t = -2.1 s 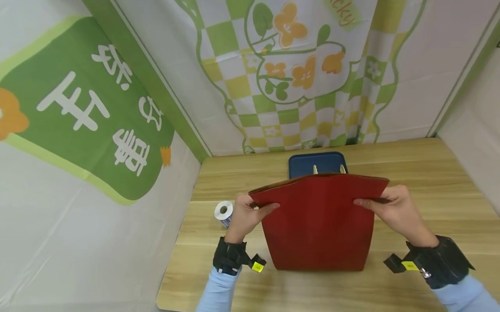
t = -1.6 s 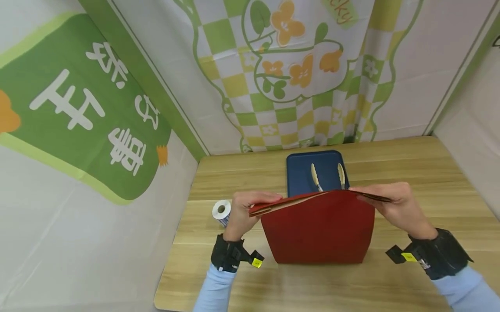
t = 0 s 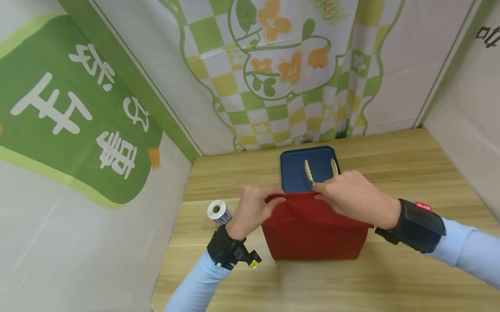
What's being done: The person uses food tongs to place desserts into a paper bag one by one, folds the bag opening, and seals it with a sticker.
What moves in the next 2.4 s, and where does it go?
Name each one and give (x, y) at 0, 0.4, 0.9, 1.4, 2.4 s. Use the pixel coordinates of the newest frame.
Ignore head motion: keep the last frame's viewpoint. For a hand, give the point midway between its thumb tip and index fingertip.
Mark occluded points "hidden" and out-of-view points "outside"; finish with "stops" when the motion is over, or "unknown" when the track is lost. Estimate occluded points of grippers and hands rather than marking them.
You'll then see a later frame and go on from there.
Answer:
red paper bag: (315, 227) (317, 222) (320, 218) (321, 221) (314, 222)
left hand: (278, 196) (280, 194) (283, 186) (266, 193) (255, 195)
right hand: (309, 197) (328, 193) (338, 185) (346, 191) (329, 199)

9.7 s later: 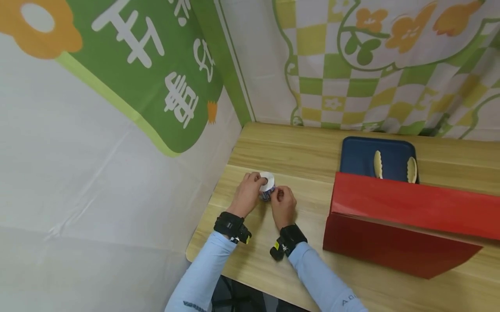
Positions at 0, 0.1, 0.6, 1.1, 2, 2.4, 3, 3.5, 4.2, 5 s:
left hand: (256, 186) (256, 186) (256, 186) (257, 185) (256, 186) (256, 186) (256, 187) (256, 186) (269, 196) (269, 195)
right hand: (269, 188) (268, 187) (268, 188) (266, 187) (267, 188) (268, 189) (274, 195) (279, 196) (272, 197) (272, 200)

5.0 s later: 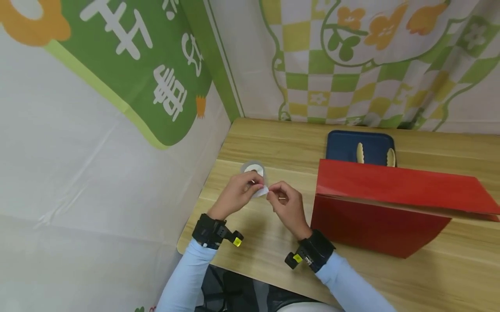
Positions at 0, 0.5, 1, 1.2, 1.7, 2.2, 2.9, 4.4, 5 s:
blue sticker: (262, 191) (263, 201) (273, 208) (277, 212) (322, 224) (408, 208) (386, 208) (383, 207) (381, 205)
left hand: (257, 186) (264, 192) (275, 204) (279, 207) (287, 185) (336, 166) (346, 172) (348, 177) (348, 177)
right hand: (261, 191) (262, 195) (274, 207) (276, 210) (319, 213) (410, 181) (376, 195) (377, 189) (375, 215)

